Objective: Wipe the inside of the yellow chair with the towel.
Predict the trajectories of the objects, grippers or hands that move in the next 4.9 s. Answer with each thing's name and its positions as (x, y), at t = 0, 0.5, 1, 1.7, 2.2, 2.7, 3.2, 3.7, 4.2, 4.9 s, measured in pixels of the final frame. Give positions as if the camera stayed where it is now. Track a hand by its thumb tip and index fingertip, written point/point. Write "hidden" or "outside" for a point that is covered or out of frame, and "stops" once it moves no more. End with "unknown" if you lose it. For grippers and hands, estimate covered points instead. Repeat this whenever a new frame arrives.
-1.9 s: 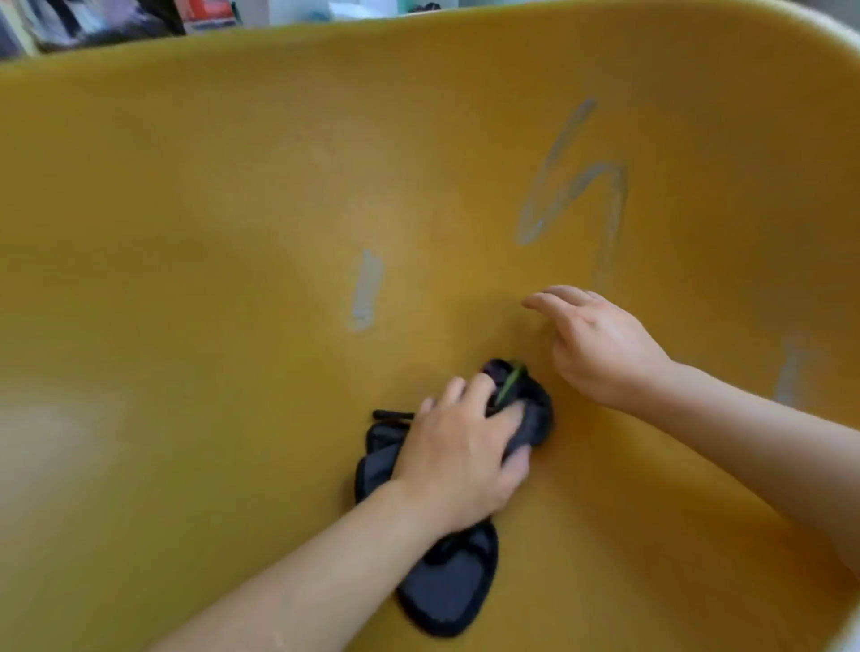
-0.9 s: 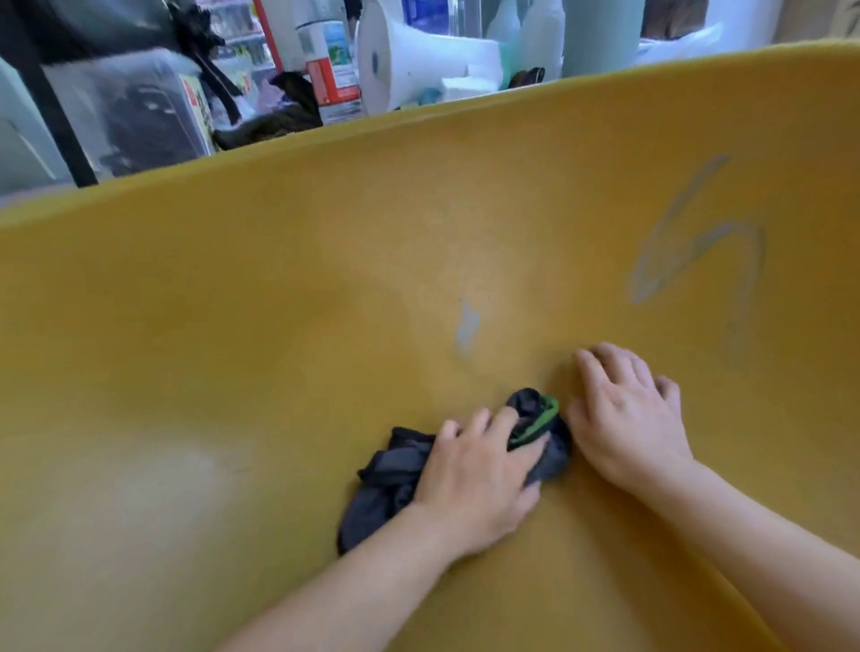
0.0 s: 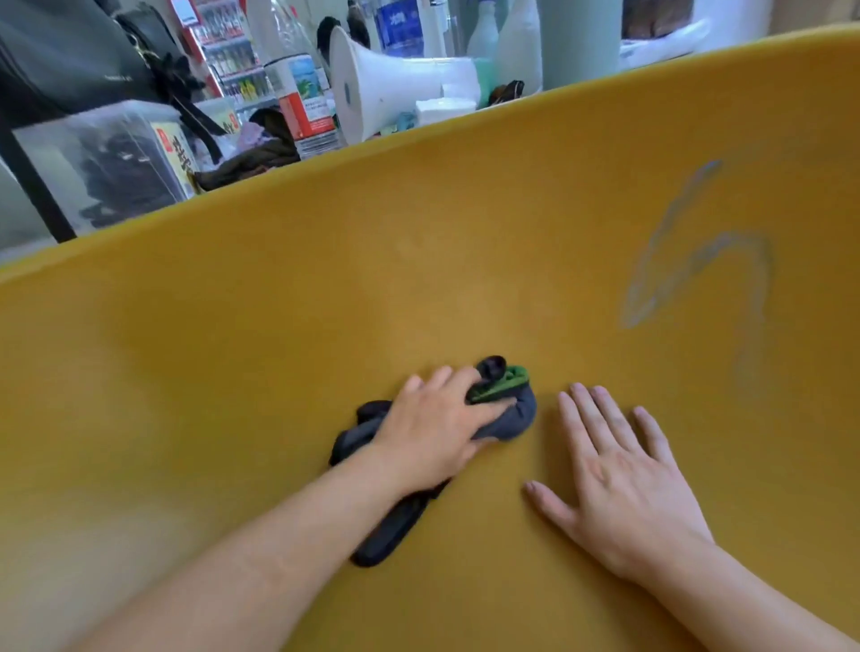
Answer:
dark gray and green towel: (430, 450) (385, 388) (476, 470) (331, 374) (467, 557) outside outside outside outside outside
left hand: (489, 445)/(510, 414) (397, 331)/(428, 329) (540, 448)/(581, 426) (328, 344)/(333, 301) (471, 485)/(474, 444) (631, 597)/(614, 543) outside outside outside outside
right hand: (532, 484)/(573, 418) (528, 465)/(559, 423) (602, 464)/(580, 415) (585, 445)/(565, 396) (582, 487)/(540, 456) outside outside outside outside outside

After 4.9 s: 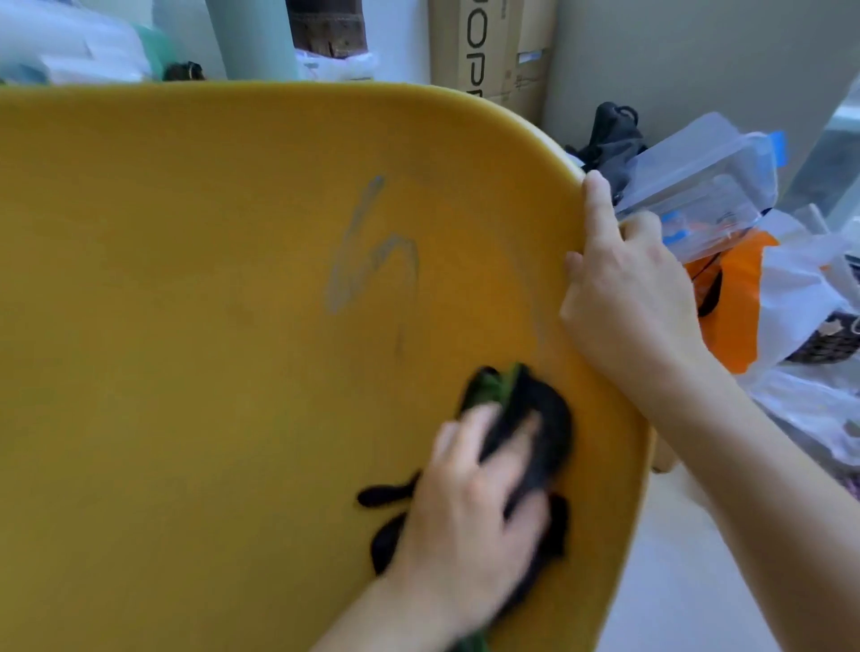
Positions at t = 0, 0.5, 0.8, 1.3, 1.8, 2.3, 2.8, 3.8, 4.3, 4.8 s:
dark gray and green towel: (484, 497) (522, 470) (512, 428) (540, 428) (515, 433) (497, 468) (453, 436) (370, 407) (249, 366) (335, 399)
left hand: (536, 474)/(530, 405) (586, 421)/(581, 359) (585, 373)/(568, 316) (605, 402)/(607, 337) (576, 421)/(587, 355) (556, 461)/(574, 406) (512, 425)/(515, 367) (431, 367)/(418, 318) (301, 478)/(302, 435) (403, 375)/(415, 341)
right hand: (571, 252)/(596, 156) (583, 239)/(604, 161) (589, 242)/(608, 164) (576, 219)/(588, 168) (564, 198)/(576, 115) (573, 207)/(580, 123) (571, 212)/(578, 127) (450, 105)/(458, 72) (454, 106)/(468, 78) (457, 105)/(463, 77)

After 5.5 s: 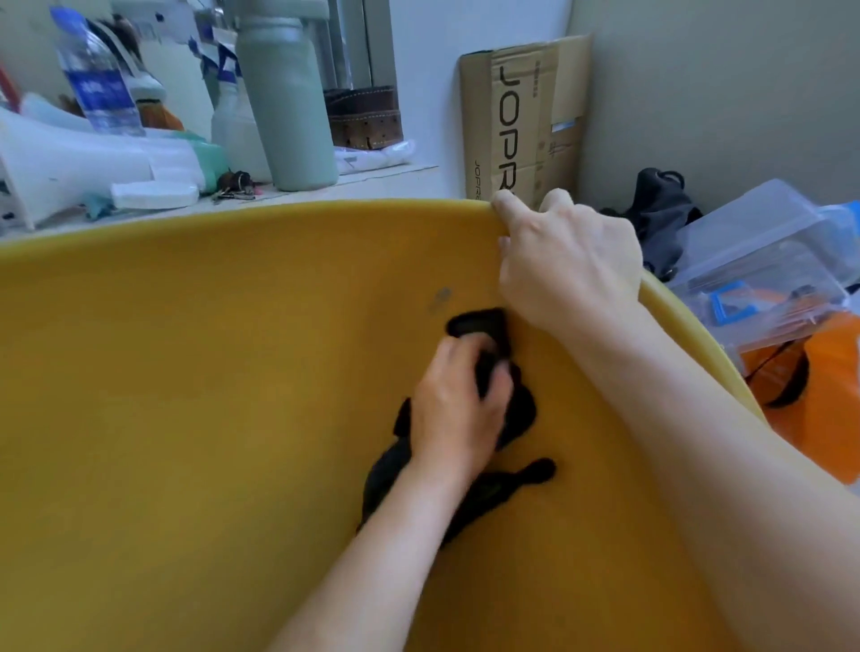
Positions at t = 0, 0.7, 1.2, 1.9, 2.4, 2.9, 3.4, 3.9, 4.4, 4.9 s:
dark gray and green towel: (457, 430) (451, 476) (452, 453) (432, 419) (401, 467) (454, 487) (530, 353) (540, 433) (350, 308) (291, 285)
left hand: (501, 361)/(486, 342) (470, 366)/(452, 320) (480, 317)/(476, 290) (492, 327)/(480, 276) (421, 359)/(429, 349) (482, 484)/(454, 408) (551, 351)/(513, 291) (567, 429)/(561, 369) (386, 292)/(344, 257) (335, 258)/(285, 237)
right hand: (515, 232)/(507, 200) (596, 278)/(565, 205) (613, 285)/(599, 200) (618, 288)/(605, 200) (597, 285)/(606, 202) (606, 298)/(604, 201) (622, 285)/(610, 199) (563, 218)/(562, 229) (495, 204)/(512, 192) (520, 206)/(534, 200)

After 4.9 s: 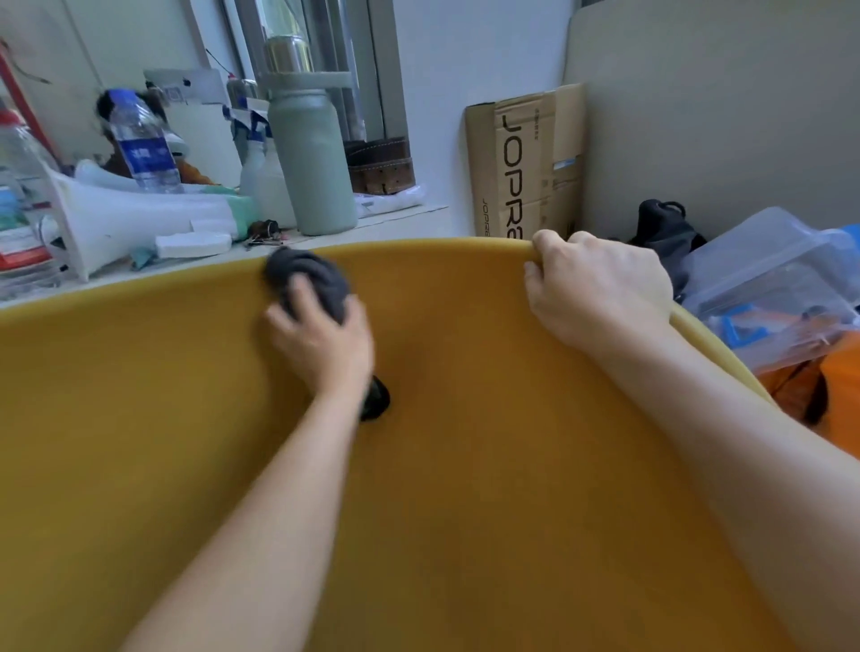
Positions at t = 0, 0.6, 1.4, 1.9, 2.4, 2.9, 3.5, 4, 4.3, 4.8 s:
dark gray and green towel: (320, 323) (346, 329) (319, 386) (262, 382) (164, 411) outside outside outside outside outside
left hand: (361, 297)/(315, 279) (373, 322)/(336, 297) (326, 360)/(307, 311) outside outside outside outside/(17, 571) outside outside outside
right hand: (532, 246)/(544, 239) (536, 249)/(546, 232) (551, 276)/(550, 229) (277, 375)/(291, 312) (167, 394)/(149, 344) outside (63, 576)/(15, 534) (269, 545)/(264, 577) (307, 572)/(266, 587) (396, 473)/(314, 445)

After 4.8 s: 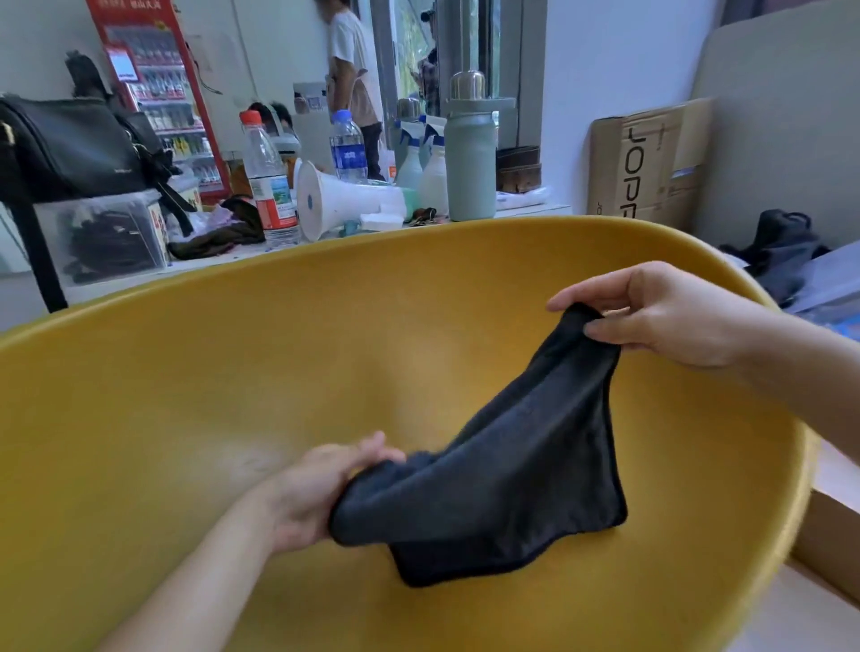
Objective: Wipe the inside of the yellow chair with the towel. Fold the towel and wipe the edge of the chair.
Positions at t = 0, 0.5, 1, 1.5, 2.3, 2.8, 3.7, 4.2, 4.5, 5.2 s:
dark gray and green towel: (504, 470) (438, 364) (465, 556) (475, 554) outside (541, 631) (705, 515) (701, 405) (718, 484) (752, 423)
left hand: (391, 447)/(408, 471) (282, 288)/(272, 276) (304, 633)/(321, 651) (323, 478)/(329, 480) (420, 632)/outside outside/(610, 622) outside/(682, 589) outside/(693, 570) outside/(655, 612) (816, 412)/(826, 415)
right hand: (582, 333)/(545, 309) (572, 250)/(557, 240) (654, 581)/(621, 558) (600, 471)/(577, 463) outside (767, 442)/(783, 432) (721, 524)/(791, 443) (748, 369)/(824, 321) (764, 477)/(835, 432) (773, 470)/(802, 430)

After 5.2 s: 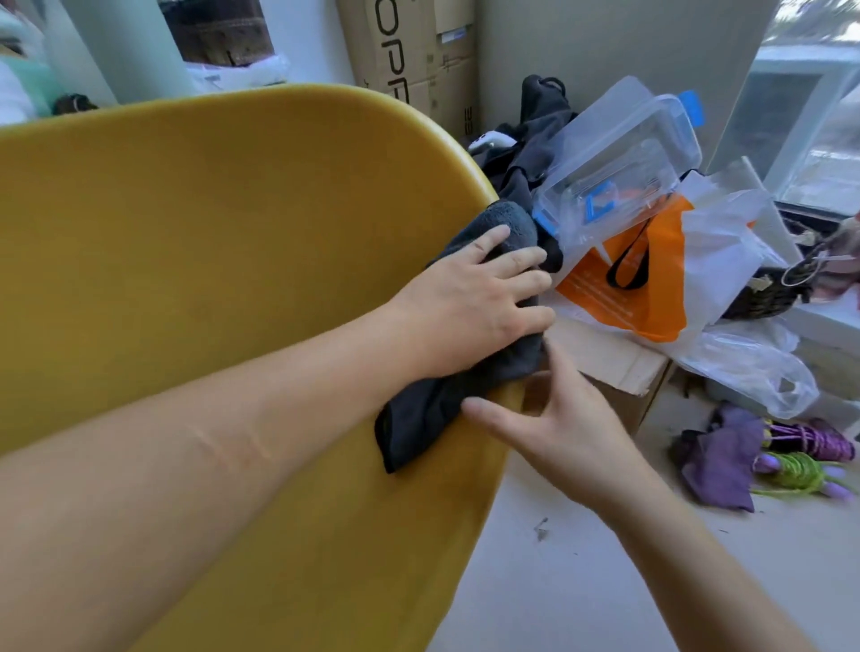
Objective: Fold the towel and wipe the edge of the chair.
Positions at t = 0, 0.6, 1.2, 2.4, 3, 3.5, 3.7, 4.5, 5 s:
dark gray and green towel: (464, 336) (469, 325) (454, 341) (434, 421) (439, 412) (477, 355) (487, 234) (430, 191) (392, 166)
left hand: (511, 312)/(533, 308) (515, 296)/(526, 304) (480, 594)/(440, 430) (443, 650)/(415, 537) (527, 456)/(504, 360) (532, 339)/(530, 298) (554, 223)/(509, 153) (467, 104)/(448, 133) (420, 65)/(406, 111)
right hand: (464, 397)/(505, 334) (470, 385)/(517, 317) (460, 339)/(538, 268) (454, 372)/(533, 300) (545, 435)/(557, 394) (449, 459)/(479, 430) (451, 460)/(473, 446) (491, 404)/(512, 397) (438, 155)/(467, 98)

